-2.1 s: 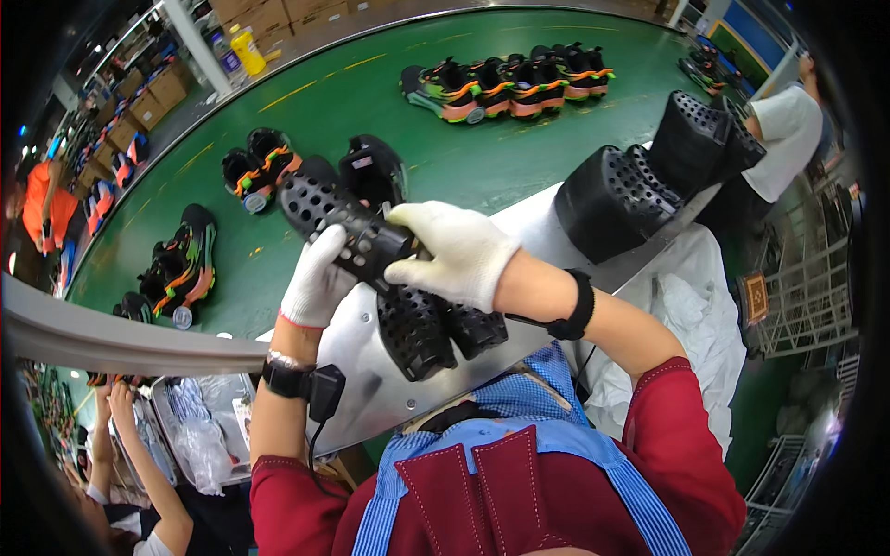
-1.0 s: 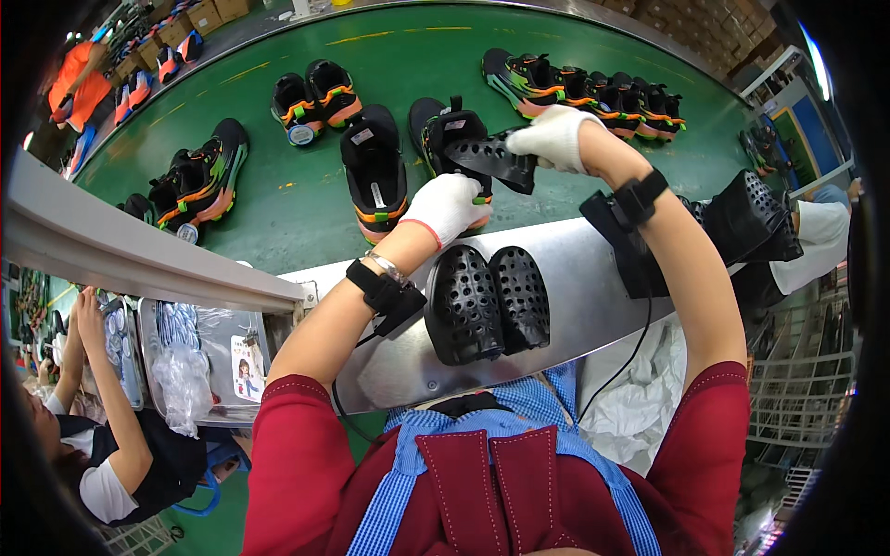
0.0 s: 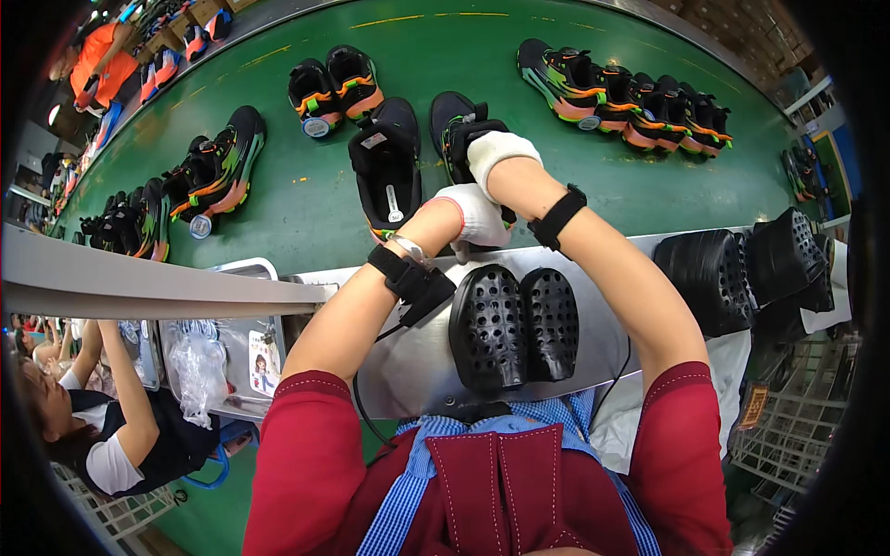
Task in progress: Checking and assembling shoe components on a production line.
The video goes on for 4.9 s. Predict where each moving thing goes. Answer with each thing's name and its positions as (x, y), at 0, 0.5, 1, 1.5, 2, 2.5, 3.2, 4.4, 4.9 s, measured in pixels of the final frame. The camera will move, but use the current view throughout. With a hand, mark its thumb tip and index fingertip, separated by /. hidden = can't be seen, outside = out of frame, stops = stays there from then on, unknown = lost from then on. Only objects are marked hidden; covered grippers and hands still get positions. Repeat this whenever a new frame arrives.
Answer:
black sneaker with orange and green trim: (460, 146) (457, 147) (470, 155) (468, 169) (449, 140) (432, 109) stops
black sneaker with orange and green trim: (387, 167) (387, 167) (387, 167) (378, 153) (384, 126) (387, 114) stops
left hand: (518, 234)/(488, 236) (512, 239)/(487, 248) (506, 227)/(485, 200) (453, 165)/(400, 166) (422, 132)/(418, 137) outside (456, 218)/(432, 176) (520, 231)/(517, 212) (515, 222)/(514, 207)
right hand: (487, 176)/(479, 166) (472, 149)/(467, 140) (594, 237)/(591, 246) (611, 310)/(602, 314) unknown

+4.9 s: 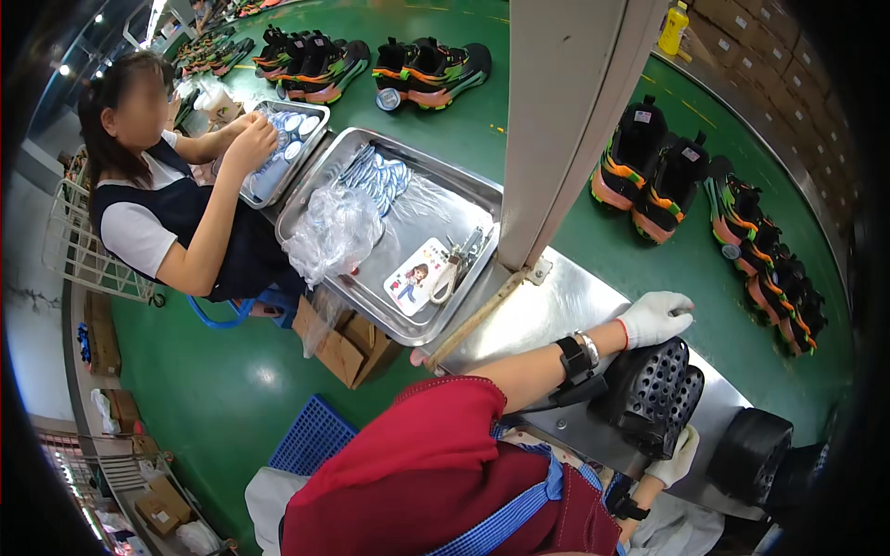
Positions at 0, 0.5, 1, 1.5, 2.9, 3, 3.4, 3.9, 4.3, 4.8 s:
left hand: (686, 319)/(687, 307) (687, 321)/(686, 308) (690, 322)/(689, 311) (694, 326)/(694, 316) (692, 327)/(696, 324) (690, 328)/(694, 324) (692, 328)/(695, 323) (692, 333)/(697, 325) (675, 321)/(682, 314) (672, 318)/(679, 312)

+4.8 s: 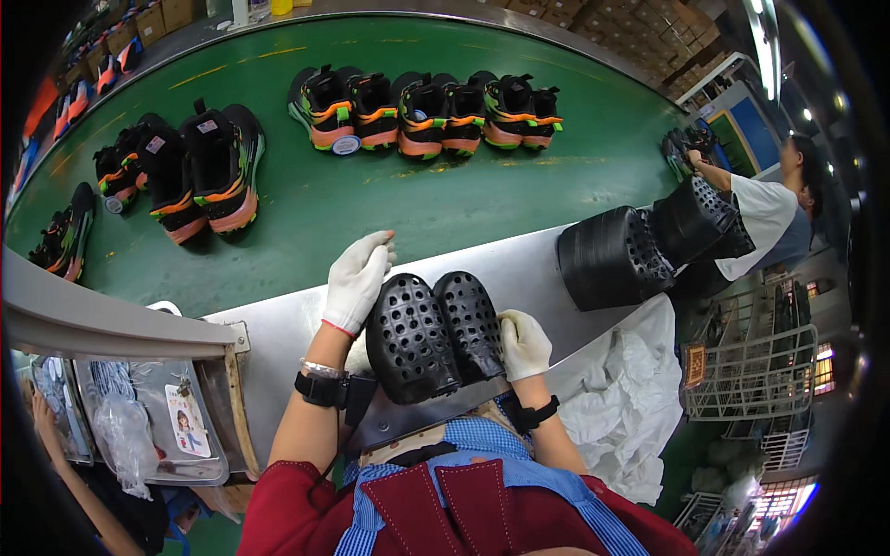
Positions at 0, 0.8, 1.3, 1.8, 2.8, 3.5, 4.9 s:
black sneaker with green heel tab: (505, 111) (505, 111) (505, 111) (496, 106) (495, 154) (489, 154) (485, 155)
black sneaker with green heel tab: (538, 115) (538, 115) (538, 115) (533, 108) (537, 167) (535, 163) (539, 158)
left hand: (380, 249)/(388, 236) (388, 249)/(394, 236) (398, 251)/(404, 236) (403, 252)/(411, 238) (415, 246)/(421, 231) (423, 247)/(428, 234) (432, 242)/(439, 228)
right hand: (508, 320)/(503, 317) (516, 316)/(509, 313) (530, 191)/(530, 190) (504, 130)/(512, 119) (517, 181)/(529, 180) (479, 174)/(503, 167) (472, 171)/(486, 165)

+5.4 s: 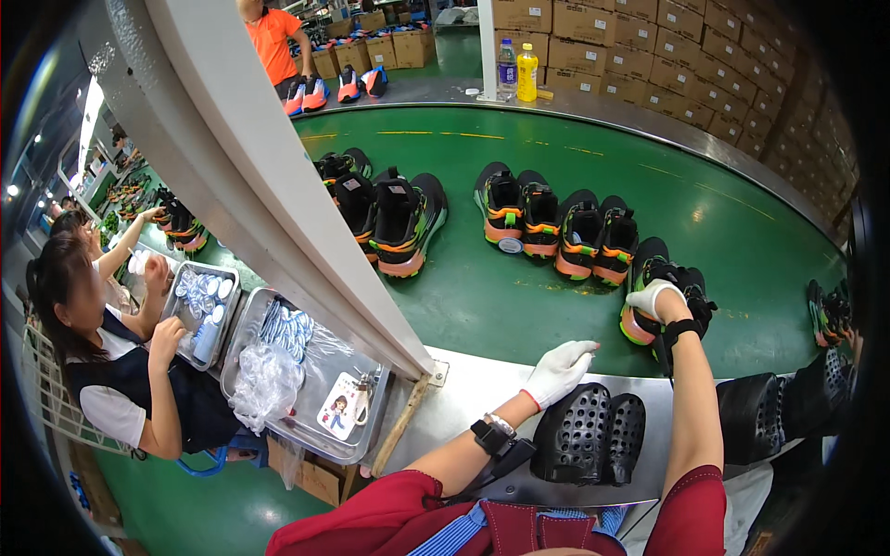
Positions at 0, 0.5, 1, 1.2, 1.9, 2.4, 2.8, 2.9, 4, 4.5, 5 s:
black sneaker with green heel tab: (645, 292) (641, 291) (634, 302) (630, 302) (622, 301) (620, 296) (607, 301) stops
black sneaker with green heel tab: (691, 306) (687, 302) (677, 302) (673, 300) (666, 298) (663, 293) (652, 298) (654, 299) (654, 320) stops
left hand: (584, 356)/(595, 345) (588, 357)/(596, 347) (597, 356)/(603, 348) (595, 354)/(600, 347) (596, 355)/(602, 347) (598, 354)/(604, 346) (595, 356)/(601, 348) (594, 357)/(599, 348) (525, 386)/(528, 370) (513, 499)/(517, 448) (526, 484)/(534, 435)
right hand: (631, 300)/(645, 297) (625, 299)/(640, 297) (628, 295)/(643, 297) (622, 293)/(636, 297) (616, 293)/(629, 295) (614, 289)/(628, 294) (615, 310)/(627, 302) (617, 312)/(630, 304) (643, 405)/(644, 390) (653, 474)/(658, 439) (654, 455)/(666, 429)

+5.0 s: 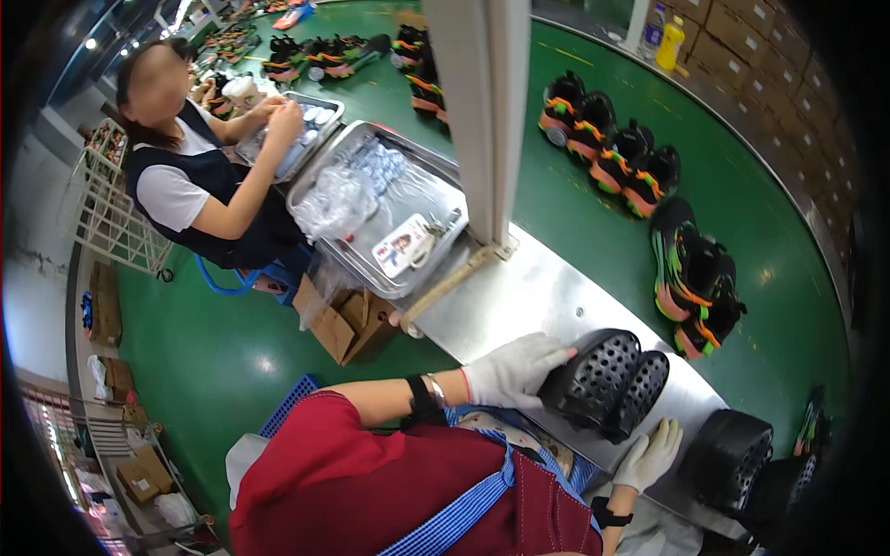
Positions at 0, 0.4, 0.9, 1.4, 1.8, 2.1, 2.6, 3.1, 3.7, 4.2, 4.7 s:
black sneaker with green heel tab: (684, 261) (684, 261) (684, 261) (684, 261) (658, 244) (651, 244) (646, 233) (648, 219) (636, 204) stops
black sneaker with green heel tab: (713, 309) (713, 309) (713, 309) (713, 309) (713, 309) (713, 309) (713, 309) (713, 309) (678, 270) (678, 255) (676, 338)
left hand: (541, 398)/(574, 350) (547, 399)/(578, 351) (527, 386)/(559, 341) (641, 244)/(646, 209) (679, 202)/(673, 196) (665, 221)/(662, 193) (650, 204)/(651, 198) (672, 199)/(679, 177) (679, 259)/(691, 233) (676, 245)/(678, 225) unknown

